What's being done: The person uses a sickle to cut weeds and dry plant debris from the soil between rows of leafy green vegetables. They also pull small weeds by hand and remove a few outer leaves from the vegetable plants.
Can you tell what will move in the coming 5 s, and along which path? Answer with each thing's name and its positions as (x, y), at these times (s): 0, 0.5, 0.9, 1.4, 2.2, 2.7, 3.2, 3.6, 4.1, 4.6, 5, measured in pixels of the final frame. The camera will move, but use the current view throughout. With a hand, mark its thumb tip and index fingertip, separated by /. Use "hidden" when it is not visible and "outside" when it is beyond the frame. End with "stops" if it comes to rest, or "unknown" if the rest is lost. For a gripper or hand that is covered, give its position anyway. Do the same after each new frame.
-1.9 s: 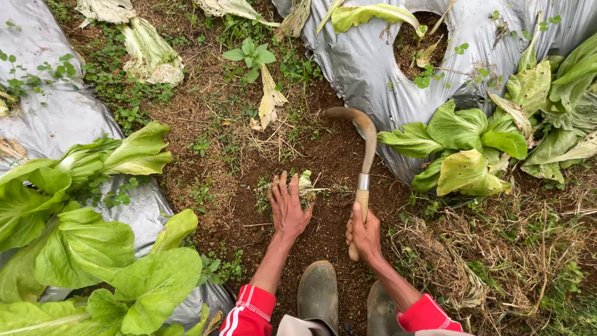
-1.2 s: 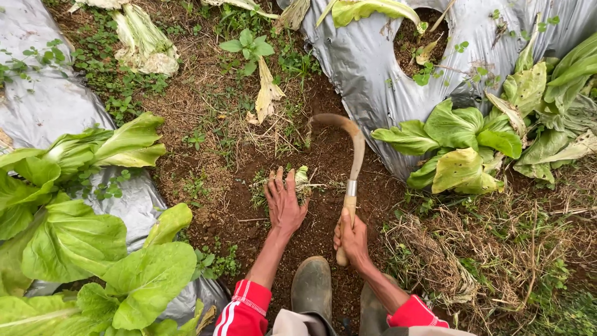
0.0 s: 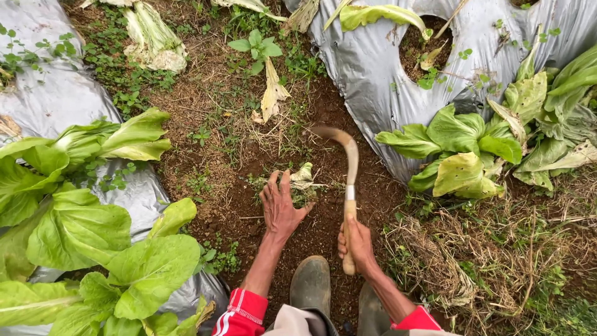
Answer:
sickle with wooden handle: (351, 189) (342, 188) (348, 180) (359, 180) (336, 182) (343, 189) (365, 175) (348, 168) (345, 161) (344, 168) (349, 154)
left hand: (311, 204)/(288, 171) (302, 203)/(287, 168) (303, 203)/(286, 170) (305, 202)/(285, 169) (295, 207)/(293, 172) (293, 205)/(293, 173) (322, 196)/(328, 159) (298, 188)/(298, 164) (310, 205)/(284, 176) (308, 195)/(286, 169) (301, 193)/(286, 171)
right hand: (351, 217)/(342, 229) (348, 215)/(340, 229) (356, 206)/(349, 221) (363, 205)/(356, 220) (346, 204)/(346, 223) (354, 213)/(351, 229) (368, 201)/(359, 217) (345, 193)/(336, 207) (342, 186)/(333, 199) (341, 196)/(334, 209) (342, 179)/(334, 191)

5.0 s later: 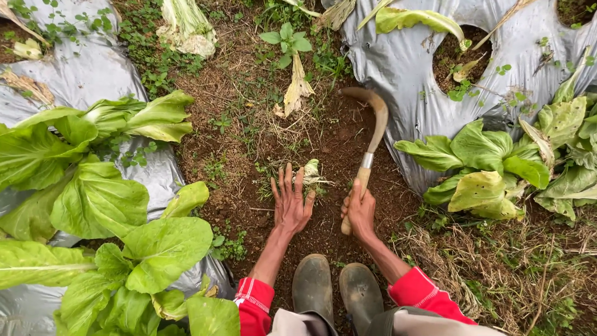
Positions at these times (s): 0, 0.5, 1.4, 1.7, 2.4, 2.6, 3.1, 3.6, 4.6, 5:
sickle with wooden handle: (368, 158) (363, 161) (359, 152) (352, 150) (358, 154) (358, 148) (350, 174) (358, 171) (361, 156) (349, 153)
right hand: (357, 182)/(348, 193) (353, 187)/(347, 199) (352, 177)/(344, 191) (349, 174)/(341, 189) (353, 180)/(345, 194) (351, 173)/(343, 186) (350, 198)/(344, 214) (353, 196)/(345, 209) (358, 180)/(349, 194) (350, 177)/(343, 192)

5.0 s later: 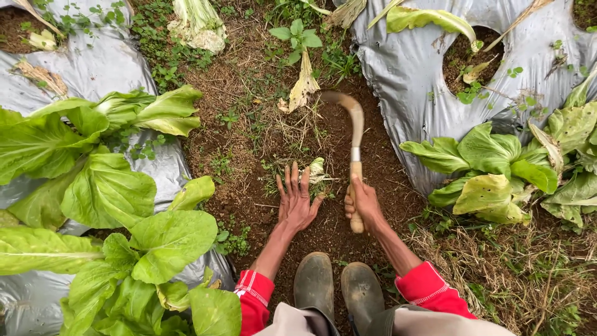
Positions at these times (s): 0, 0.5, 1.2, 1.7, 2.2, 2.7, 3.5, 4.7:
sickle with wooden handle: (355, 153) (351, 136) (347, 165) (353, 185) (361, 174) (344, 185) (359, 185) (365, 157)
bunch of weeds with pale leaf scrap: (306, 175) (306, 175) (306, 175) (304, 178) (284, 186) (282, 190) (285, 194) (269, 204)
dry yellowish leaf: (303, 86) (302, 92) (319, 117) (321, 158) (302, 172) (298, 177) (307, 180) (286, 187)
left hand: (325, 194)/(308, 168) (325, 193)/(309, 167) (324, 194)/(308, 168) (320, 187)/(314, 150) (292, 186)/(294, 167) (289, 191)/(292, 177) (297, 195)/(299, 177) (300, 187)/(297, 179)
right hand: (355, 177)/(347, 192) (353, 159)/(348, 175) (353, 186)/(349, 205) (364, 209)/(354, 226) (362, 197)/(353, 212) (351, 206)/(348, 224) (361, 208)/(355, 225) (364, 183)/(355, 196)

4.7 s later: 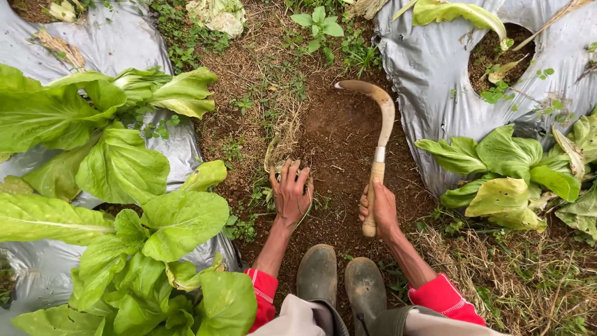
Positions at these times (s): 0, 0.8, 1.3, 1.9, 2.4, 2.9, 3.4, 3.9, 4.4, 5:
sickle with wooden handle: (380, 152) (346, 158) (358, 149) (342, 148) (330, 150) (328, 152) (342, 172) (331, 174) (367, 165) (403, 157)
tuft of dry grass: (286, 129) (286, 129) (286, 129) (284, 127) (284, 135) (286, 138) (289, 144) (288, 147) (292, 136) (298, 130)
left hand: (310, 179)/(308, 171) (312, 187)/(311, 175) (312, 187)/(311, 175) (312, 187)/(311, 175) (311, 188)/(310, 176) (312, 188)/(311, 176) (312, 189)/(311, 176) (312, 191)/(307, 173) (306, 188)/(292, 155) (320, 180)/(313, 154)
right hand: (376, 179)/(366, 192) (347, 198)/(350, 197) (345, 188)/(347, 188) (339, 189)/(341, 188) (340, 189)/(343, 187) (335, 191)/(335, 190) (354, 209)/(354, 209) (342, 212)/(343, 213) (367, 190)/(358, 205) (388, 181)/(383, 191)

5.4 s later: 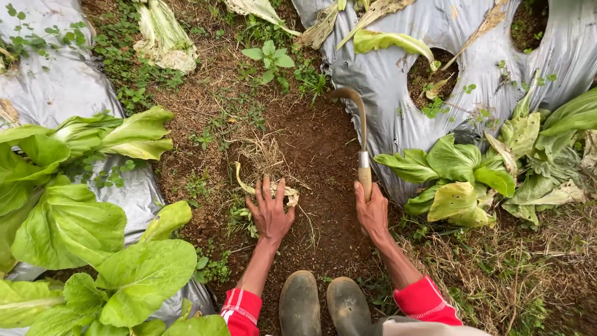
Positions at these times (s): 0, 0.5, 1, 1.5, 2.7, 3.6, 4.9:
sickle with wooden handle: (364, 158) (364, 146) (360, 144) (363, 143) (358, 167) (352, 146) (344, 172)
small green weed clump: (312, 80) (312, 80) (312, 80) (312, 80) (312, 80) (302, 85) (305, 102)
left hand: (293, 201)/(281, 181) (292, 204)/(283, 181) (292, 203)/(283, 182) (294, 202)/(284, 183) (298, 170)/(277, 150) (297, 164)/(273, 151) (302, 172)/(280, 154)
right hand: (356, 185)/(361, 196) (355, 170)/(357, 181) (352, 168)/(349, 179) (353, 165)/(349, 177) (350, 195)/(349, 207) (349, 168)/(344, 187) (345, 199)/(342, 212)

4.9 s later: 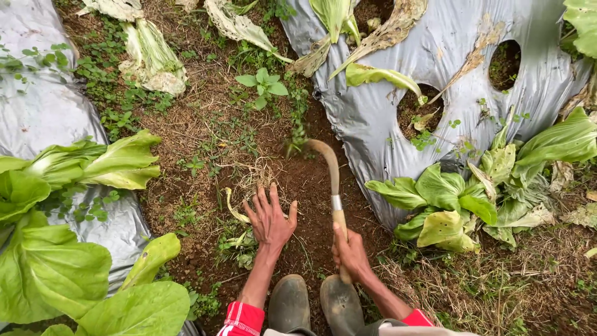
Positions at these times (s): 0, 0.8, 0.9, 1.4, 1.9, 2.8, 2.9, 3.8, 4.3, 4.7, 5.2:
sickle with wooden handle: (336, 202) (353, 170) (355, 156) (349, 178) (349, 171) (353, 163) (348, 170) (338, 167) (343, 170) (338, 152) (330, 154)
small green weed clump: (298, 133) (284, 153) stops
right hand: (337, 228)/(334, 242) (344, 193)/(338, 206) (344, 179)/(339, 192) (342, 201)/(335, 215) (340, 194)/(338, 207) (344, 186)/(346, 200) (342, 195)/(339, 210) (333, 190)/(327, 204) (335, 194)/(330, 207) (329, 175)/(327, 187) (324, 178)/(320, 191)

